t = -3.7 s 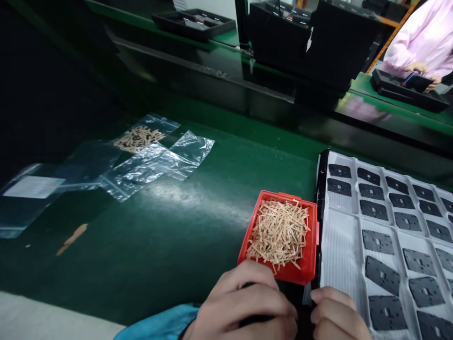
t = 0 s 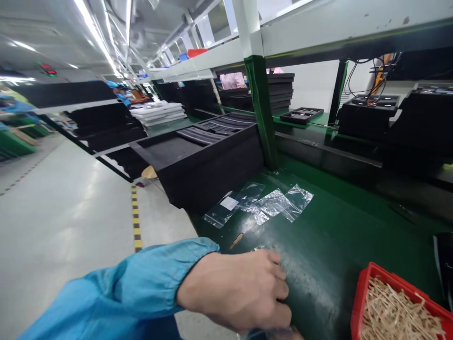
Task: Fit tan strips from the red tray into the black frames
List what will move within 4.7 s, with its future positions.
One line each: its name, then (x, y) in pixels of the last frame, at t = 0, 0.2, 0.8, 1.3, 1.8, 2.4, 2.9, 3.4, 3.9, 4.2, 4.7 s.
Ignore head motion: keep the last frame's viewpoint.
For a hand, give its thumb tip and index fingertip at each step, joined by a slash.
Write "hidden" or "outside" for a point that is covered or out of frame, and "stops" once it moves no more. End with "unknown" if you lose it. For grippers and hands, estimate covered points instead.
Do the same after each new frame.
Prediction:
clear zip bag: (268, 333) (279, 304) (279, 271) (277, 271) (277, 270) (277, 272) (277, 273) stops
left hand: (271, 324)/(264, 326) (288, 292)/(304, 283) (274, 307)/(285, 303) (271, 304)/(282, 320) (273, 305)/(284, 324) (278, 303)/(289, 321) (281, 301)/(284, 316) (282, 301)/(285, 314) (280, 303)/(282, 318) (282, 298)/(280, 316) (283, 307)/(286, 317)

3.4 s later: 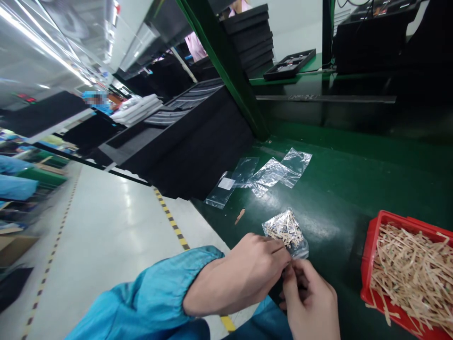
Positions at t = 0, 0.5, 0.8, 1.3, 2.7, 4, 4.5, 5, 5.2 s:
right hand: (287, 264)/(281, 271) (288, 267)/(283, 279) (291, 264)/(283, 275) (289, 262)/(283, 275) (289, 263)/(284, 272) (293, 263)/(281, 265) (292, 262)/(281, 265) (292, 260)/(285, 264) (294, 263)/(287, 264)

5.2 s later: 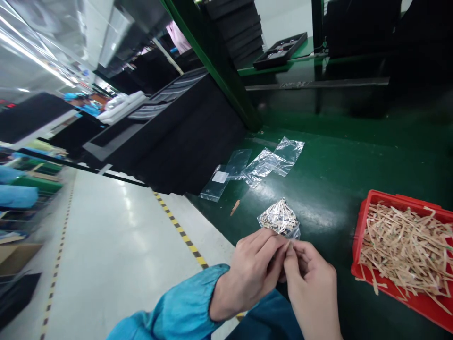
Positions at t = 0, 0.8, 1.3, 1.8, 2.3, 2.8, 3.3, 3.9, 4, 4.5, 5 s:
clear zip bag: (282, 222) (283, 223) (280, 225) (293, 232) (278, 229) (267, 194) (259, 184) (247, 172) (244, 170) (236, 166) (222, 164)
bunch of small tan and black strips: (280, 218) (281, 217) (280, 213) (292, 221) (280, 216) (268, 186) (275, 197) (264, 185) (262, 183) (269, 185) (269, 185)
left hand: (281, 245)/(289, 251) (284, 243)/(289, 250) (266, 216)/(270, 223) (282, 255)/(291, 255) (269, 201)/(282, 207) (244, 173)/(255, 169) (234, 168)/(256, 168) (212, 161)/(244, 155) (206, 160)/(238, 153) (198, 152)/(223, 149) (178, 146)/(201, 139)
right hand: (287, 246)/(281, 248) (291, 248)/(285, 253) (289, 249)/(283, 251) (289, 243)/(299, 225) (274, 248)/(293, 219) (285, 244)/(295, 222) (284, 245)/(292, 227) stops

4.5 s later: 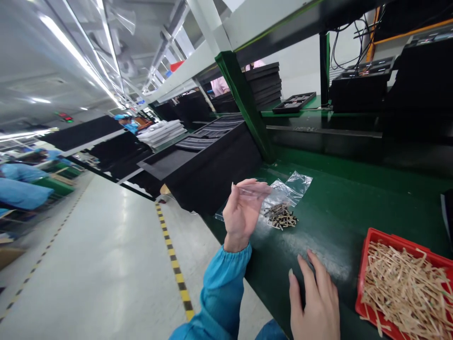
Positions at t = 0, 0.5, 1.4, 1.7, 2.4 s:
clear zip bag: (262, 196) (249, 193) (260, 194) stops
single small tan and black strip: hidden (272, 231) (275, 232) (285, 258) (300, 281)
left hand: (236, 183)/(252, 182) (220, 177)/(235, 172) (275, 229)/(272, 222) (287, 253)/(284, 252) (286, 277)/(301, 273)
right hand: (291, 275)/(297, 259) (292, 276)/(296, 259) (289, 278)/(294, 262) (296, 278)/(289, 275) (303, 284)/(289, 297)

